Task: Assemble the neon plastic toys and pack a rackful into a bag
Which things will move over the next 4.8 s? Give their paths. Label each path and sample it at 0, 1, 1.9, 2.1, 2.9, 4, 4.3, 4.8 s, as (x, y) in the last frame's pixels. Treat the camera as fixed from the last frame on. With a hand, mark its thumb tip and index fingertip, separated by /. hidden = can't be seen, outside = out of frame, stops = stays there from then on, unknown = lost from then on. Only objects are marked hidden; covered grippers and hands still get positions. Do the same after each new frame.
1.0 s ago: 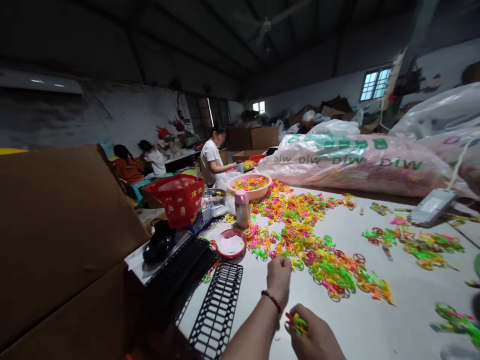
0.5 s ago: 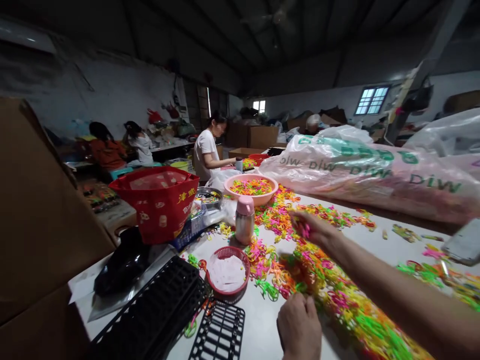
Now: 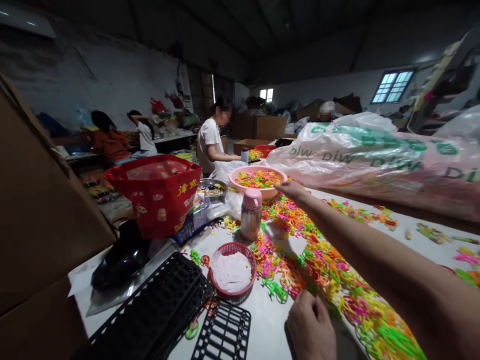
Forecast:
heap of neon plastic toys: (319, 270) (359, 326) (358, 338) (360, 326) outside stops
left hand: (310, 296)/(319, 306) (291, 283)/(295, 288) (318, 297)/(315, 287) (308, 286)/(311, 292) (303, 286)/(299, 285) (297, 281)/(298, 288) stops

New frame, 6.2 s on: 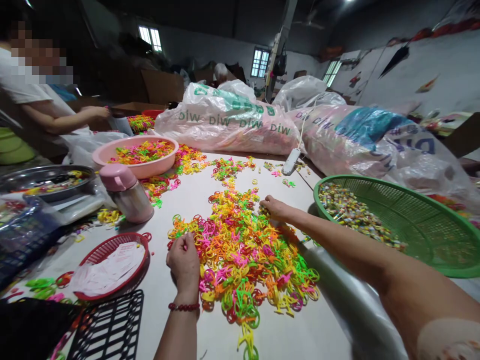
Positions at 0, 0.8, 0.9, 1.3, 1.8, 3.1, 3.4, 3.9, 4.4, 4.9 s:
bunch of wrapped candy sticks: (264, 207) (277, 204) (280, 206) (286, 282) outside outside outside outside outside outside
left hand: (190, 233)/(194, 238) (187, 234)/(191, 240) (185, 235)/(188, 239) (188, 237)/(191, 238) outside/(294, 358) (260, 355)/(252, 351) outside outside outside outside
right hand: (269, 216)/(261, 209) (270, 201)/(269, 201) (274, 200)/(273, 199) (286, 267)/(286, 264) (301, 347)/(296, 327) outside outside outside outside outside

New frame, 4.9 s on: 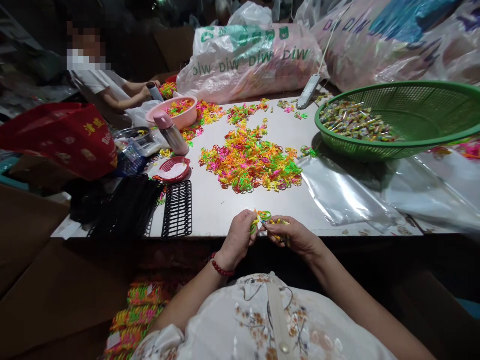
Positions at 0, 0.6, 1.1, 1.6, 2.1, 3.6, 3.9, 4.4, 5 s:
bunch of wrapped candy sticks: (277, 229) (274, 226) (274, 224) (273, 224) (272, 228) (274, 222) (275, 219) (266, 208) (270, 216)
yellow-green toy bicycle: (259, 221) (260, 219) (259, 218) (258, 217) (260, 215) (265, 201) stops
green toy bicycle: hidden hidden hidden hidden hidden hidden (223, 186) (218, 192) (251, 206)
left hand: (259, 212)/(256, 221) (257, 212)/(254, 222) (256, 209)/(254, 220) (255, 211)/(253, 220) (255, 211)/(254, 221) (235, 185)/(237, 184) (227, 184)/(224, 183) (224, 183)/(219, 187) (249, 199)/(251, 206)
right hand: (266, 227)/(263, 231) (262, 229)/(266, 234) (263, 227)/(263, 230) (262, 227)/(261, 228) (261, 230)/(264, 236) (270, 205)/(270, 207) (267, 206)/(265, 202) (254, 206)/(258, 208) (262, 203)/(261, 203)

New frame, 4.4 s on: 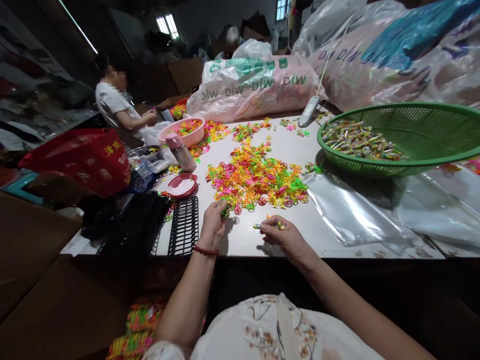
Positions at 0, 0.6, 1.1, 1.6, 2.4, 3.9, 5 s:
bunch of wrapped candy sticks: (273, 227) (277, 236) (279, 232) (282, 237) (279, 245) (282, 236) (272, 248)
green toy bicycle: (224, 209) (257, 224) (255, 227) (263, 229) (268, 220) stops
left hand: (230, 201)/(225, 204) (256, 217)/(257, 225) (251, 220)/(252, 228) (261, 220)/(259, 228) unknown
right hand: (260, 225)/(264, 227) (269, 222)/(267, 221) (263, 231)/(262, 226) (269, 235)/(266, 228) (270, 230)/(269, 230) (265, 232)/(268, 234) (262, 247)/(255, 243)

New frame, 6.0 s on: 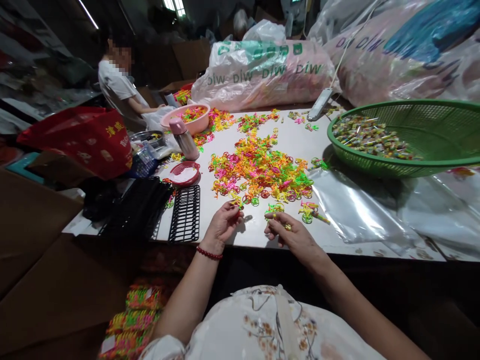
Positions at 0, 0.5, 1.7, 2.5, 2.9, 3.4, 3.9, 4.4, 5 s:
bunch of wrapped candy sticks: (281, 228) (277, 221) hidden (282, 239) (269, 239) (279, 233) (276, 241) (276, 236) hidden
small neon toy bicycle: (237, 204) (254, 210) (258, 207) (258, 207) hidden hidden hidden hidden hidden
yellow toy bicycle with red wheel: hidden hidden hidden hidden (245, 235) (250, 233) (256, 236) (253, 233) (253, 232)
left hand: (241, 208)/(237, 206) (253, 216)/(252, 212) (205, 127)/(207, 135) (233, 208)/(236, 211) (249, 221)/(253, 237) (248, 218)/(245, 220) (251, 221)/(250, 218) (250, 220)/(249, 219) (247, 217)/(250, 218)

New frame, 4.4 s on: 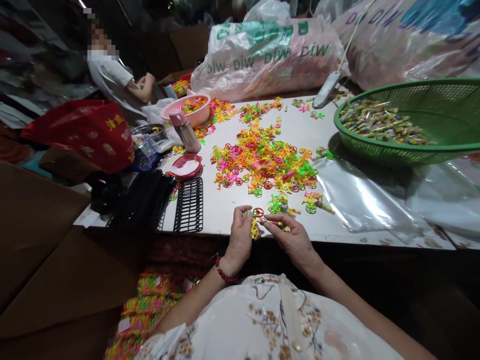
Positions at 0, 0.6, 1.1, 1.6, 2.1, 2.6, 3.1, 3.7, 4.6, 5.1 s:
bunch of wrapped candy sticks: (280, 226) hidden hidden hidden (289, 233) hidden hidden (282, 215) (280, 219) (277, 223)
yellow toy bicycle with red wheel: (257, 223) (256, 222) (254, 213) (251, 205) (259, 203) (259, 203) (259, 203) hidden hidden hidden
pink toy bicycle: hidden hidden hidden hidden hidden hidden (229, 169) (255, 201) (261, 215) (259, 221)

